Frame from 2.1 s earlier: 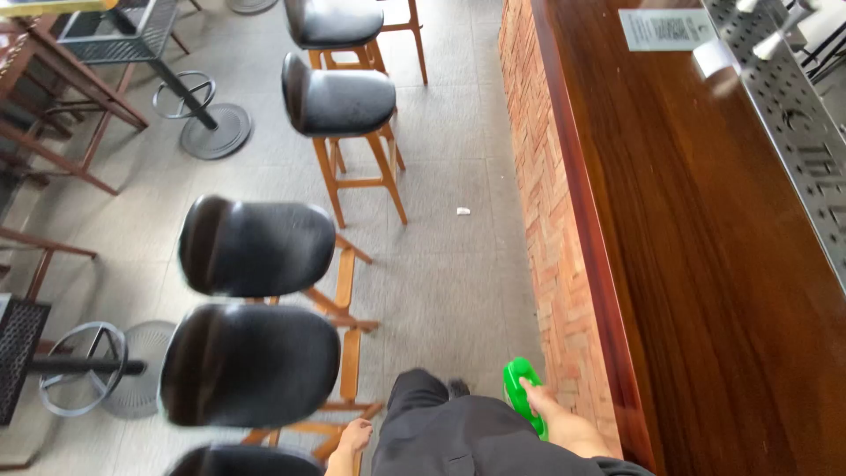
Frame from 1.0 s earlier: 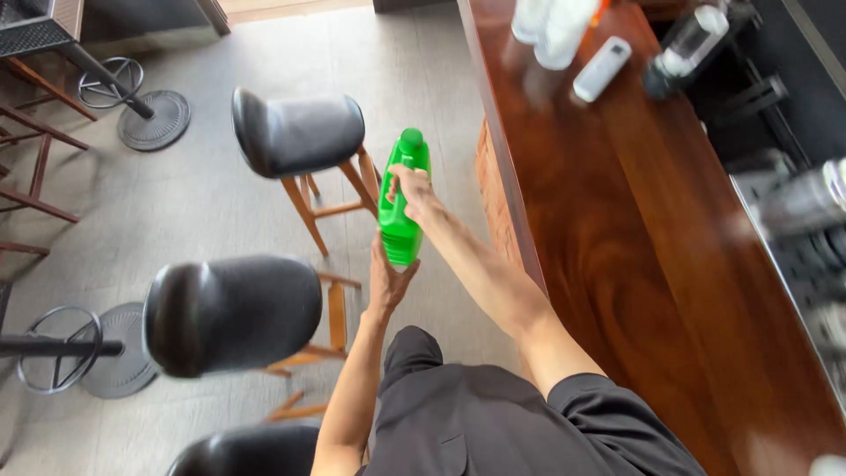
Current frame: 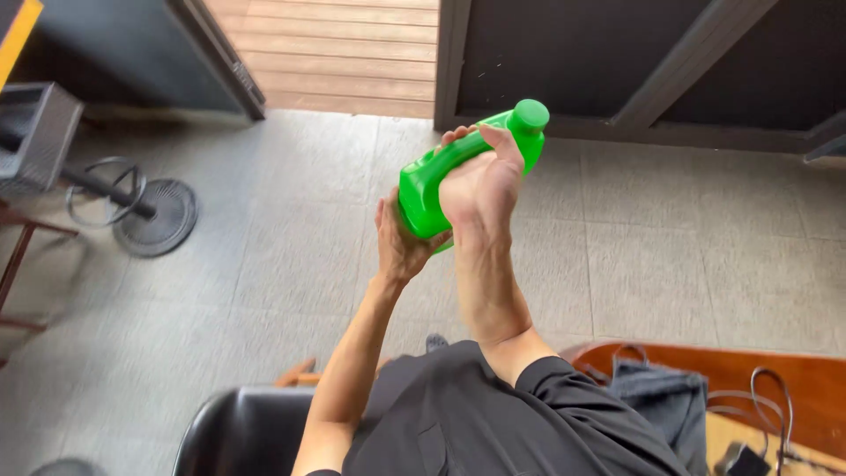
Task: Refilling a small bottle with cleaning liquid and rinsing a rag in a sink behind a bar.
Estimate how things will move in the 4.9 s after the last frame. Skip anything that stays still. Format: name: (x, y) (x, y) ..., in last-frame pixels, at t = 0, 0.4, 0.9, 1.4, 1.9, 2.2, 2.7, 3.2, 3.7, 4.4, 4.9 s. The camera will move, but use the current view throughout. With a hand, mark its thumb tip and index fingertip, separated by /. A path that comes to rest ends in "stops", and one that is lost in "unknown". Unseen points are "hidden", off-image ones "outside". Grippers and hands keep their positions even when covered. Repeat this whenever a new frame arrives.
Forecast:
green detergent jug: (463, 172) (595, 55) (798, 102) outside outside outside outside outside outside outside outside
green screw cap: (530, 116) (681, 10) outside outside outside outside outside outside hidden hidden outside
left hand: (453, 229)/(406, 180) (552, 111)/(541, 51) (738, 129)/(759, 97) outside outside outside outside outside outside outside outside
right hand: (484, 125)/(478, 127) (637, 6)/(631, 10) outside outside outside outside outside outside outside unknown

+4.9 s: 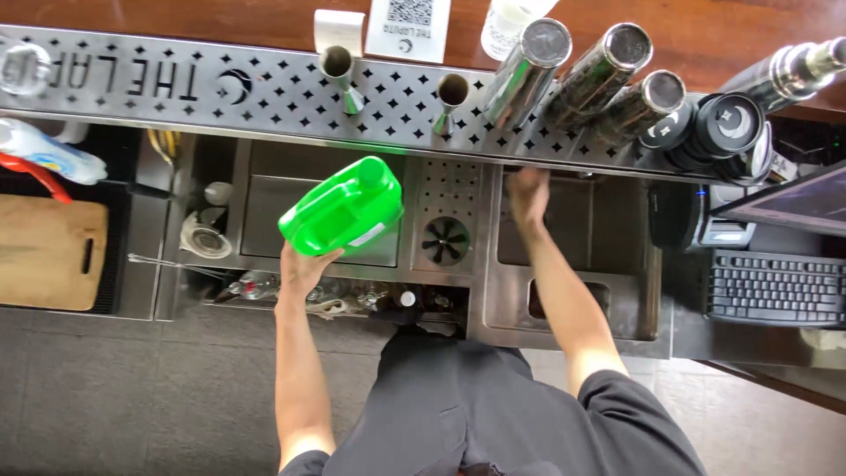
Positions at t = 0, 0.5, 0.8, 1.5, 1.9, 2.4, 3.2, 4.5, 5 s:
small dark square dispenser bottle: hidden hidden hidden (496, 247) (508, 253) (495, 208) (455, 232) (466, 248) (474, 251)
dispenser pump with tube: hidden hidden hidden (524, 225) (530, 234) (517, 192) (556, 194) (467, 190) (468, 191)
left hand: (327, 242)/(315, 219) (373, 271)/(333, 263) (420, 271)/(402, 253) (514, 262)/(495, 223) (517, 278)/(508, 233) (508, 231)/(497, 188) (471, 251)/(450, 214) (479, 267)/(457, 227) (486, 269)/(465, 229)
right hand: (536, 169)/(528, 173) (499, 129)/(514, 116) (507, 151)/(528, 133) (503, 238)/(519, 227) (549, 226)/(546, 205) (530, 203)/(533, 175) (566, 188)/(566, 176) (496, 195)/(505, 215) (497, 190)/(495, 185)

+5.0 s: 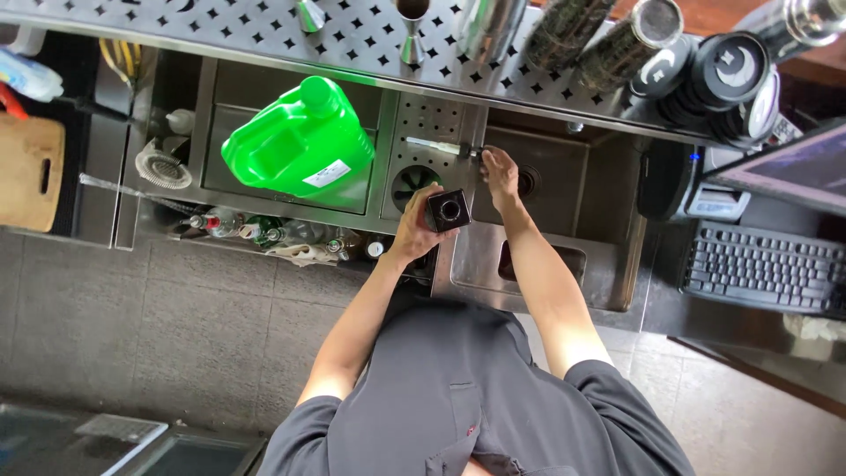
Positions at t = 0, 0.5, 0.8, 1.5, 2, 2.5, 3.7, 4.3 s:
green detergent jug: (300, 140) (300, 140) (300, 140) (300, 140) (300, 140) (346, 167) (516, 296) (519, 291)
green screw cap: (316, 90) (316, 90) (316, 90) (316, 90) (316, 90) (369, 125) hidden (507, 255)
small dark square dispenser bottle: (447, 212) (447, 207) (448, 197) (460, 181) stops
dispenser pump with tube: (449, 148) (437, 133) stops
left hand: (458, 232)/(438, 187) (458, 229)/(438, 184) (458, 218)/(440, 173) (461, 208)/(454, 149) (270, 174)/(254, 155) (337, 199)/(323, 185) (519, 288)/(498, 251) (521, 285)/(524, 250)
right hand: (483, 151)/(483, 146) (459, 151)/(464, 133) (462, 147)/(466, 130) (467, 208)/(483, 161) (485, 213)/(503, 181) (359, 220)/(358, 191) (528, 309)/(525, 287) (540, 288)/(543, 269)

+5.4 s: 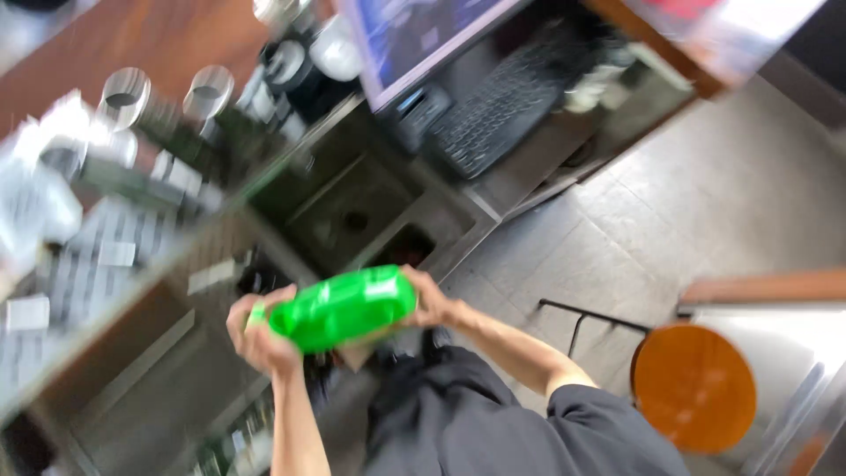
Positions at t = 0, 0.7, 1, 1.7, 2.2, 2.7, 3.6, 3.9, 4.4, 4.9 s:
green detergent jug: (341, 309) (325, 290) (323, 293) (315, 283) (350, 247) (353, 244) (323, 247) (321, 252) (327, 250) (330, 246)
green screw cap: (256, 315) (191, 298) (189, 347) (199, 348) (205, 348) (194, 355) stops
small dark square dispenser bottle: (258, 278) (258, 278) (258, 278) (258, 278) (258, 278) (250, 289) (203, 324) (207, 328) (213, 329) (216, 325)
left hand: (249, 320)/(261, 298) (170, 306)/(194, 290) (169, 345)/(192, 333) (245, 316)/(230, 318) (225, 340)/(193, 341) (286, 295)/(241, 277) (255, 322)/(205, 298) (260, 327)/(210, 299) (264, 327)/(217, 299) (266, 323)/(220, 296)
right hand: (390, 319)/(380, 274) (362, 338)/(386, 294) (350, 341)/(374, 293) (345, 324)/(361, 274) (346, 285)/(362, 245) (352, 276)/(366, 230) (331, 273)/(305, 230) (325, 279)/(298, 235) (332, 273)/(304, 228) (337, 270)/(307, 222)

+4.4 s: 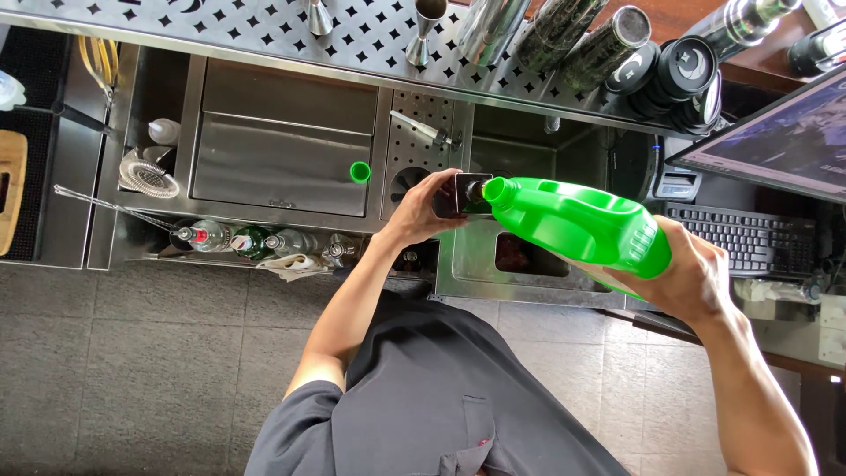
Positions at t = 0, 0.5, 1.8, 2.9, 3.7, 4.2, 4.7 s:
green detergent jug: (578, 227) (584, 228) (590, 229) (592, 232) (598, 221) (595, 202) (550, 211)
small dark square dispenser bottle: (463, 196) (462, 193) (464, 193) (467, 195) (454, 190) (416, 131) (331, 141)
left hand: (463, 222)/(460, 169) (465, 221)/(460, 169) (464, 220)/(459, 170) (468, 223)/(467, 171) (453, 215)/(450, 162) (408, 153)/(407, 90) (349, 161)/(314, 124)
right hand: (605, 260)/(644, 218) (613, 264)/(651, 217) (620, 265)/(660, 213) (620, 267)/(657, 216) (614, 261)/(652, 213) (603, 247)/(637, 218) (557, 251)/(599, 216)

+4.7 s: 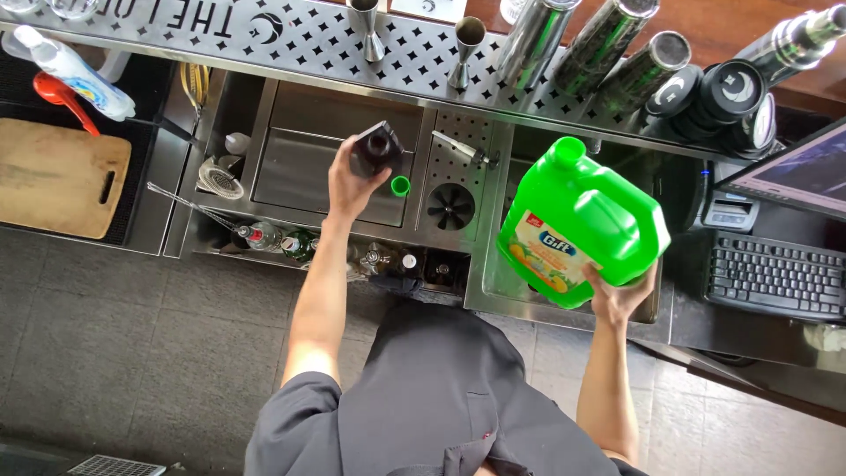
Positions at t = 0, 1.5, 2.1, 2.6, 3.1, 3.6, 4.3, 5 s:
green detergent jug: (582, 225) (506, 205) (497, 174) (500, 166) (500, 170) (495, 181) stops
green screw cap: (400, 185) (476, 153) (473, 120) (480, 105) (479, 109) (466, 135) stops
small dark square dispenser bottle: (375, 151) (354, 159) stops
left hand: (391, 170)/(362, 135) (489, 169)/(489, 142) (480, 134)/(474, 113) (481, 114)/(477, 96) (493, 113)/(481, 90) (486, 145)/(466, 119) (469, 139)/(471, 109) (481, 154)/(482, 122)
right hand: (587, 264)/(633, 232) (509, 237)/(530, 208) (509, 201)/(523, 161) (509, 194)/(522, 164) (509, 199)/(531, 161) (499, 214)/(518, 181) (499, 213)/(518, 184) (503, 216)/(523, 177)

